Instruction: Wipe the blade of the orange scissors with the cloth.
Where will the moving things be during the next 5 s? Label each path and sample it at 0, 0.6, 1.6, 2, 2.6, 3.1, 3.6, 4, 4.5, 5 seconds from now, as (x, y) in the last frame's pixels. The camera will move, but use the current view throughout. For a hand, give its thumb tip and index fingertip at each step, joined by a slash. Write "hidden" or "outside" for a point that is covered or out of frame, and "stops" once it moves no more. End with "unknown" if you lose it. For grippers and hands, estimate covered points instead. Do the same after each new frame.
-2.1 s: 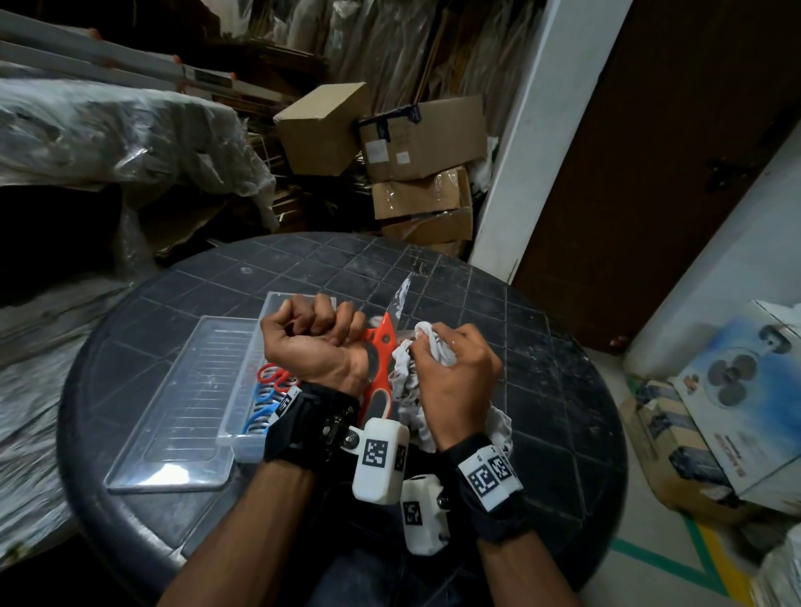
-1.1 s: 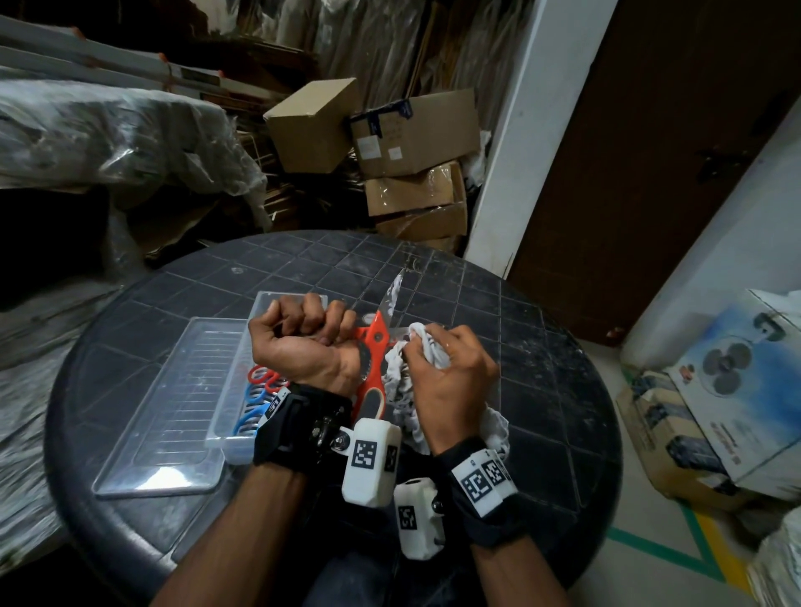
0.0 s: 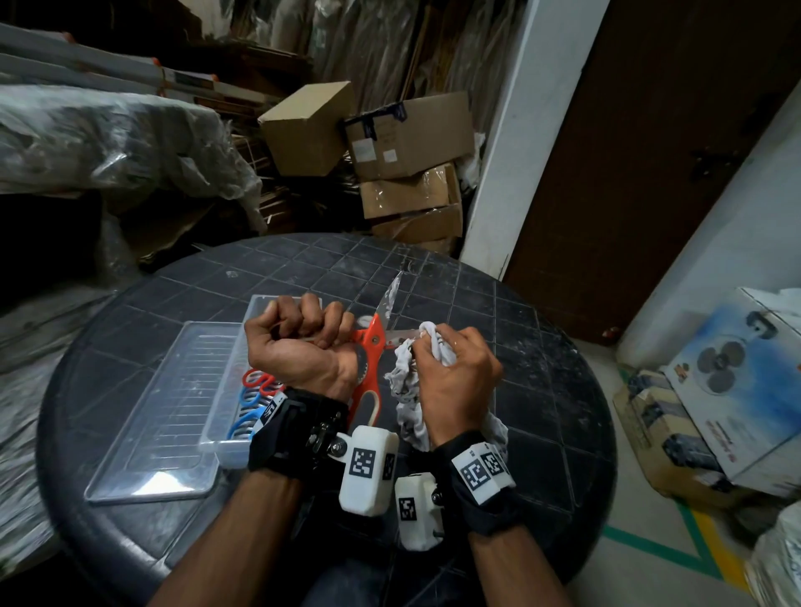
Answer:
crumpled white cloth: (407, 379) (404, 378) (421, 377) (417, 378) (401, 377) (388, 381) (396, 387) (406, 388) (453, 393) (425, 387)
right hand: (418, 335)/(427, 329) (422, 333)/(431, 325) (428, 315)/(437, 307) (429, 317)/(435, 309) (417, 332)/(426, 323) (402, 341)/(409, 331) (410, 342)/(418, 331) (418, 341)/(423, 337) (477, 335)/(492, 324) (436, 334)/(447, 324)

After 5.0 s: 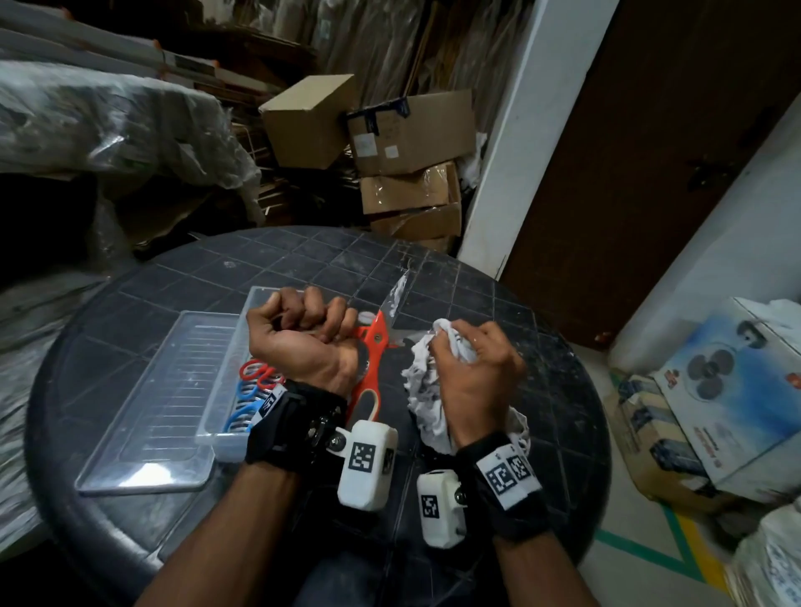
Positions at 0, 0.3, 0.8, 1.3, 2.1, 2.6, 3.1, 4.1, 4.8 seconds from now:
crumpled white cloth: (425, 386) (444, 379) (451, 384) (417, 388) (415, 389) (446, 392) (402, 389) (434, 381) (372, 379)
right hand: (439, 333)/(450, 323) (469, 320)/(482, 314) (483, 323)/(493, 314) (426, 339)/(434, 328) (430, 342)/(441, 330) (466, 341)/(473, 331) (411, 340)/(418, 330) (451, 325)/(463, 315) (382, 346)/(383, 329)

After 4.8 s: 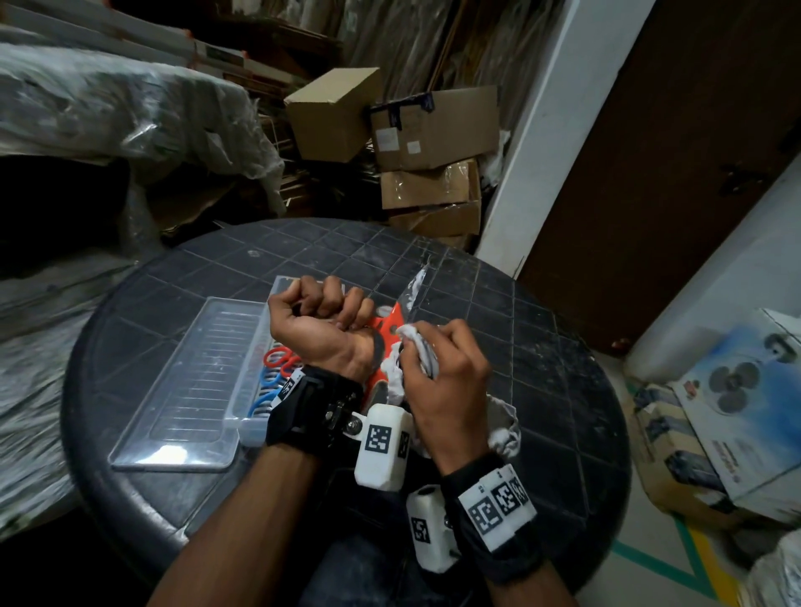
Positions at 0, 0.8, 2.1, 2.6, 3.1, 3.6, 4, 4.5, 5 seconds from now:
crumpled white cloth: (396, 372) (450, 386) (435, 378) (442, 372) (465, 390) (409, 374) (462, 399) (420, 379) (461, 398)
left hand: (304, 285)/(311, 316) (309, 284)/(315, 316) (312, 287)/(318, 317) (309, 284)/(315, 316) (312, 283)/(317, 314) (313, 284)/(319, 315) (316, 286)/(320, 317) stops
right hand: (407, 340)/(408, 323) (465, 333)/(471, 323) (426, 332)/(431, 322) (443, 323)/(454, 309) (485, 332)/(493, 323) (410, 330)/(413, 320) (482, 340)/(490, 331) (414, 334)/(418, 324) (470, 342)/(479, 334)

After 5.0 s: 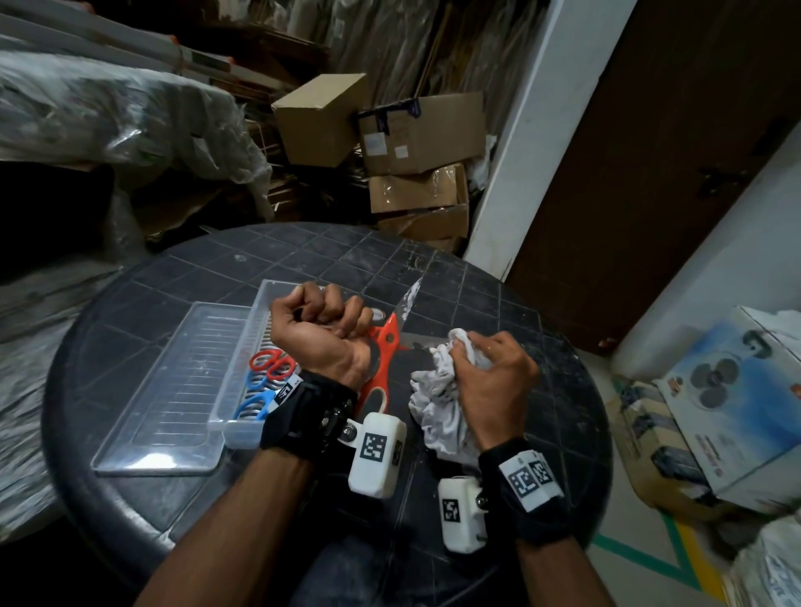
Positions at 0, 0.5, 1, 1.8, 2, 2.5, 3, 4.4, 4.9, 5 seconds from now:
orange-handled scissors: (388, 338) (376, 324) (398, 315) (459, 294) (475, 286) (439, 286) (425, 292) (380, 305) (380, 302) (378, 298)
crumpled white cloth: (439, 394) (427, 416) (425, 397) stops
left hand: (306, 290)/(310, 320) (288, 278)/(295, 310) (281, 249)/(319, 282) (381, 256)/(397, 278) (412, 278)/(423, 285) (336, 272)/(353, 273) (324, 265)/(341, 311) (277, 272)/(306, 309) (268, 280)/(307, 292) (270, 280)/(304, 300)
right hand: (453, 342)/(462, 334) (436, 357)/(437, 372) (378, 366)/(374, 376) (431, 332)/(426, 336) (431, 312)/(429, 315) (403, 305)/(392, 308) (400, 307)/(397, 312) (423, 346)/(426, 343) (395, 352)/(402, 349) (381, 360)/(393, 358)

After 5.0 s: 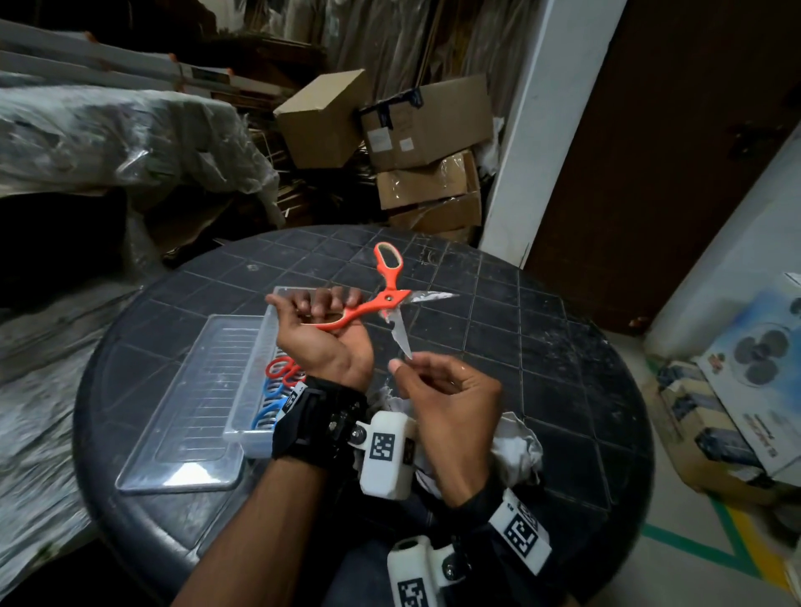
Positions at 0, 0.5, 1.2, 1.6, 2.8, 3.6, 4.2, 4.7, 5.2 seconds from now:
orange-handled scissors: (388, 299) (382, 310) (385, 307) (387, 309) (395, 314) stops
crumpled white cloth: (511, 448) (430, 429) (455, 431) (468, 432) (454, 430) (484, 416) (419, 377) (403, 376) (412, 377)
left hand: (276, 289)/(312, 308) (277, 293)/(295, 317) (288, 296)/(298, 317) (292, 296)/(301, 317) (301, 295)/(308, 318) (298, 297)/(305, 321) (293, 297)/(307, 323) (293, 302)/(303, 325) (296, 304)/(304, 328)
right hand: (395, 363)/(408, 360) (400, 422)/(404, 389) (453, 433)/(472, 379) (489, 481)/(511, 391) (474, 447)/(493, 432) (511, 360)/(510, 351) (437, 326)/(445, 306) (414, 322)/(415, 308) (428, 322)/(428, 315)

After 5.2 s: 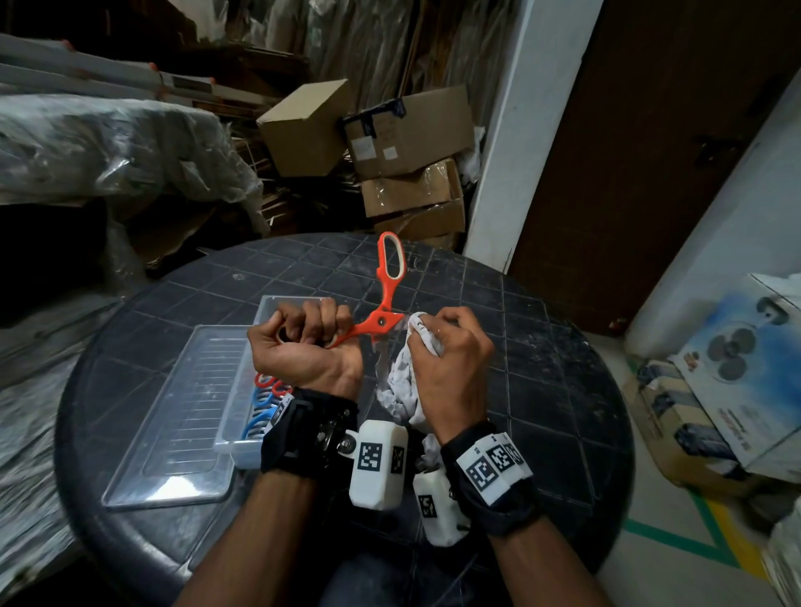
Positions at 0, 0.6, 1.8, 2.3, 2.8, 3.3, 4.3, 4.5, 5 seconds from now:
right hand: (416, 328)/(415, 321) (431, 325)/(440, 310) (421, 334)/(419, 337) (409, 343)/(403, 329) (412, 353)/(409, 337) (404, 349)/(402, 328) (431, 342)/(430, 322) (414, 348)/(411, 326) (408, 347)/(407, 326)

